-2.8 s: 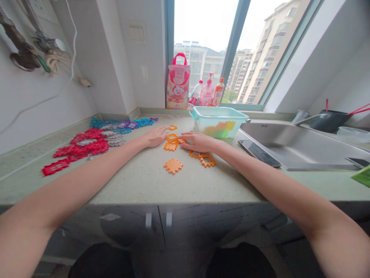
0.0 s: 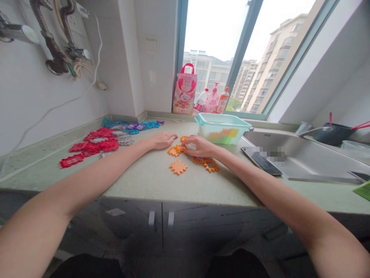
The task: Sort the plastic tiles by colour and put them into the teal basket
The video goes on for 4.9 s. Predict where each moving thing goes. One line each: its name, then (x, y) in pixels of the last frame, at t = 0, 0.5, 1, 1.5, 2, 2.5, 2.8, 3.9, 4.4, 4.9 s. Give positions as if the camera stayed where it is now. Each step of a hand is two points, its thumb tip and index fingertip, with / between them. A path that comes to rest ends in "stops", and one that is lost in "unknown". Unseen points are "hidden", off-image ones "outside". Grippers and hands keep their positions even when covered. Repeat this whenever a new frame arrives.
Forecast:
orange open-frame tile: (181, 148) (187, 131) (187, 139) hidden hidden hidden hidden hidden hidden hidden
orange open-frame tile: (174, 152) (174, 152) (174, 152) (174, 152) (171, 157) (178, 140) (183, 143) hidden hidden hidden
solid orange square tile: (178, 167) (178, 167) (178, 167) (178, 167) (178, 167) (178, 167) (178, 167) (175, 163) (185, 136) (181, 142)
right hand: (184, 151)/(180, 150) (188, 136)/(185, 132) (186, 145)/(185, 141) (185, 150)/(181, 144) (177, 161)/(172, 160) (179, 144)/(179, 141) (185, 144)/(186, 143) (176, 168)/(172, 165) (183, 139)/(183, 137) (188, 155)/(193, 152)

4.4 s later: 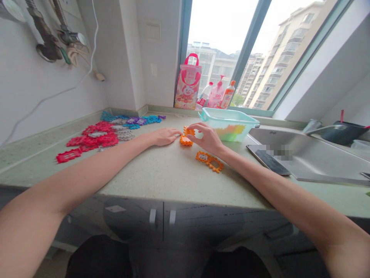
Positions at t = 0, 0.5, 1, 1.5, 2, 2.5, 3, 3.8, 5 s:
orange lattice window tile: (203, 157) (203, 157) (190, 152) (183, 157) (185, 130) (184, 136) (184, 136) (184, 136) hidden
orange open-frame tile: (215, 164) (215, 164) (215, 164) (215, 164) (215, 164) (215, 164) (215, 164) (182, 155) (181, 139)
right hand: (187, 135)/(186, 133) (191, 152)/(196, 149) (188, 160)/(184, 152) (189, 161)/(184, 161) (188, 136)/(187, 134) (192, 147)/(200, 150) (192, 160)/(188, 156) (180, 161)/(183, 156) (183, 145)/(181, 142)

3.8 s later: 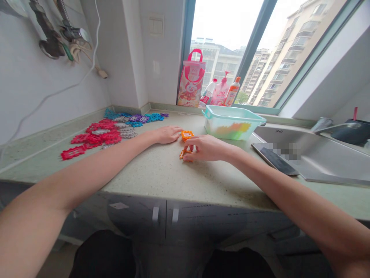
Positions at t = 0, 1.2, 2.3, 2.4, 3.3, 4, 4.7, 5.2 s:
orange open-frame tile: (186, 153) (184, 137) (185, 135) (185, 136) (183, 136) (184, 135) (184, 134) (188, 125)
right hand: (183, 159)/(186, 154) (187, 143)/(184, 140) (188, 143)/(184, 140) (188, 143)/(184, 139) (188, 144)/(182, 141) (193, 137)/(182, 140) (192, 140)/(180, 138) (194, 129)/(190, 126)

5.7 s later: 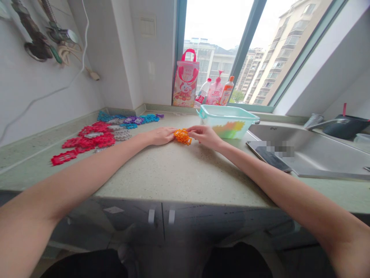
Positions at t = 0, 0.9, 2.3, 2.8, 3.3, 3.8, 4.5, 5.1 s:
stack of orange plastic tiles: (183, 137) (185, 138) (186, 138) (209, 109) (225, 107) hidden hidden hidden
orange open-frame tile: (182, 134) (182, 134) (182, 134) (182, 134) (182, 134) (182, 134) (182, 134) (195, 143)
left hand: (176, 136)/(181, 135) (178, 138)/(175, 140) (175, 135)/(176, 138) stops
right hand: (187, 134)/(185, 133) (182, 146)/(177, 133) (185, 144)/(179, 133) (210, 116)/(209, 100) (224, 111)/(226, 105) (226, 113)/(225, 117) (195, 139)/(196, 139) (193, 150)/(196, 145)

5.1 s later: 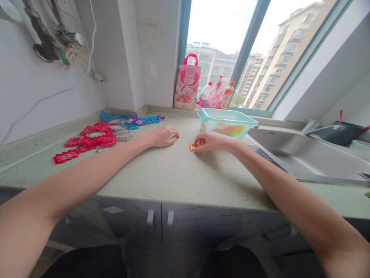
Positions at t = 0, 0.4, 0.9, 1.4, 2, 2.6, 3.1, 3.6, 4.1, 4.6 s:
orange open-frame tile: (195, 146) (188, 148) (190, 133) (204, 118) hidden hidden hidden hidden hidden hidden
right hand: (193, 153)/(196, 148) (186, 153)/(187, 148) (190, 138)/(188, 130) (205, 125)/(203, 109) (212, 119)/(212, 120) (193, 142)/(185, 140) (195, 143)/(190, 143) stops

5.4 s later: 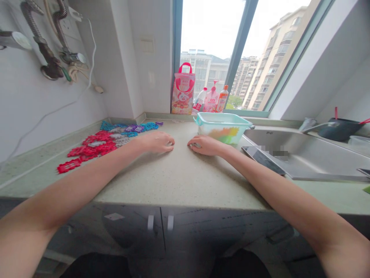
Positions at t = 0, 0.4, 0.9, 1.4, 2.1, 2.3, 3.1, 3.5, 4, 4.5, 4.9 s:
pile of grey plastic tiles: (120, 141) (120, 141) (120, 141) (121, 147) (136, 150) (138, 152) (143, 153) (148, 152) stops
left hand: (172, 148)/(173, 147) (165, 129)/(164, 129) (126, 128)/(116, 127) (131, 139)/(122, 137) (146, 142)/(141, 141) (149, 142)/(146, 141) (161, 149)/(164, 145) (166, 153)/(171, 147) stops

